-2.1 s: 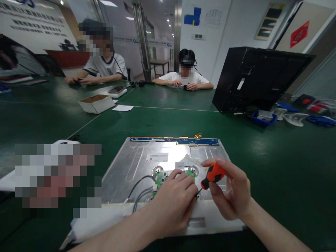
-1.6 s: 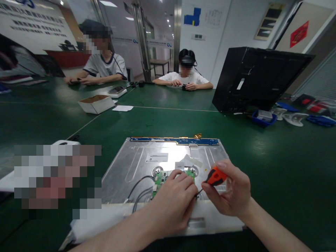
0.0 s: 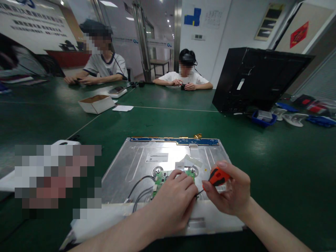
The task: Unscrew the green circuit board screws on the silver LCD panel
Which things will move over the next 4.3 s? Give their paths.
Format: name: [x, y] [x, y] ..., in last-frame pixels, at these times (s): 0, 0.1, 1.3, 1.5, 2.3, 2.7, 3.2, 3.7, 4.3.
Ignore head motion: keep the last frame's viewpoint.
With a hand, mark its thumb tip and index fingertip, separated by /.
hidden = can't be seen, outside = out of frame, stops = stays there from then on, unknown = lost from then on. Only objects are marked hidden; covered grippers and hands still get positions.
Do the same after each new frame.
right hand: [208, 181]/[219, 165] [208, 182]/[218, 164] [211, 186]/[220, 164] [209, 182]/[221, 164] [208, 182]/[216, 163] [214, 185]/[215, 161] [212, 188]/[216, 164] [206, 181]/[215, 164] [207, 181]/[219, 163]

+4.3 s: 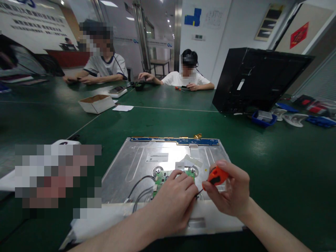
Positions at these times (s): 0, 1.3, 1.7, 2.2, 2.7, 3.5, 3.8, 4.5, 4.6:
right hand: [208, 181]/[220, 163] [208, 184]/[216, 162] [211, 188]/[215, 166] [209, 185]/[221, 168] [214, 187]/[220, 165] [216, 188]/[215, 161] [208, 183]/[216, 169] [208, 183]/[219, 167] [209, 186]/[217, 168]

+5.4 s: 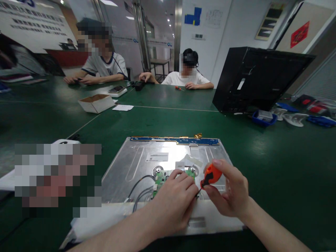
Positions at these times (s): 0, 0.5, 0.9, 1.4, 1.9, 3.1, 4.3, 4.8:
right hand: [210, 187]/[214, 163] [211, 185]/[217, 163] [207, 183]/[216, 165] [207, 180]/[210, 163] [206, 182]/[212, 166] [211, 183]/[213, 161] [207, 185]/[225, 166] [210, 182]/[215, 160]

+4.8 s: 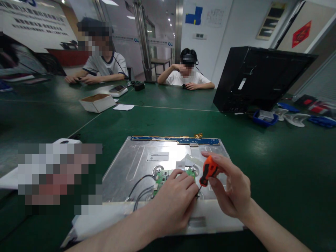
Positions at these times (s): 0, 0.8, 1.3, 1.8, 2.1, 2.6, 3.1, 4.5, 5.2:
orange and black screwdriver: [207, 172] [208, 174] [208, 174] [214, 176] [208, 173] [210, 175] [215, 177] [212, 177] [211, 176]
right hand: [210, 182]/[215, 160] [213, 182]/[216, 161] [214, 181]/[216, 164] [207, 181]/[224, 165] [212, 181]/[214, 162] [207, 181]/[217, 165] [206, 183]/[229, 164] [213, 183]/[222, 166] [212, 178]/[219, 160]

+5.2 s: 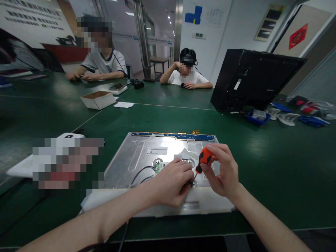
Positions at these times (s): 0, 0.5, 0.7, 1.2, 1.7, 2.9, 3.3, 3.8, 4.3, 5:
right hand: [204, 165]/[208, 148] [200, 170]/[212, 153] [202, 168]/[208, 153] [200, 170]/[212, 152] [203, 168]/[210, 150] [203, 170]/[211, 154] [202, 169]/[212, 154] [199, 170]/[210, 151] [204, 169]/[207, 151] [204, 167]/[207, 154]

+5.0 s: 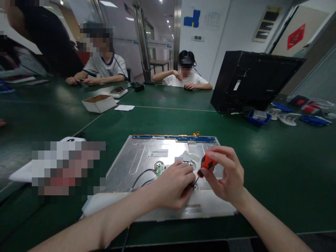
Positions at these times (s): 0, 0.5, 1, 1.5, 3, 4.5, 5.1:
right hand: [205, 169]/[208, 156] [201, 174]/[217, 158] [206, 170]/[210, 153] [202, 172]/[216, 158] [203, 176]/[215, 162] [206, 174]/[206, 154] [207, 173]/[207, 152]

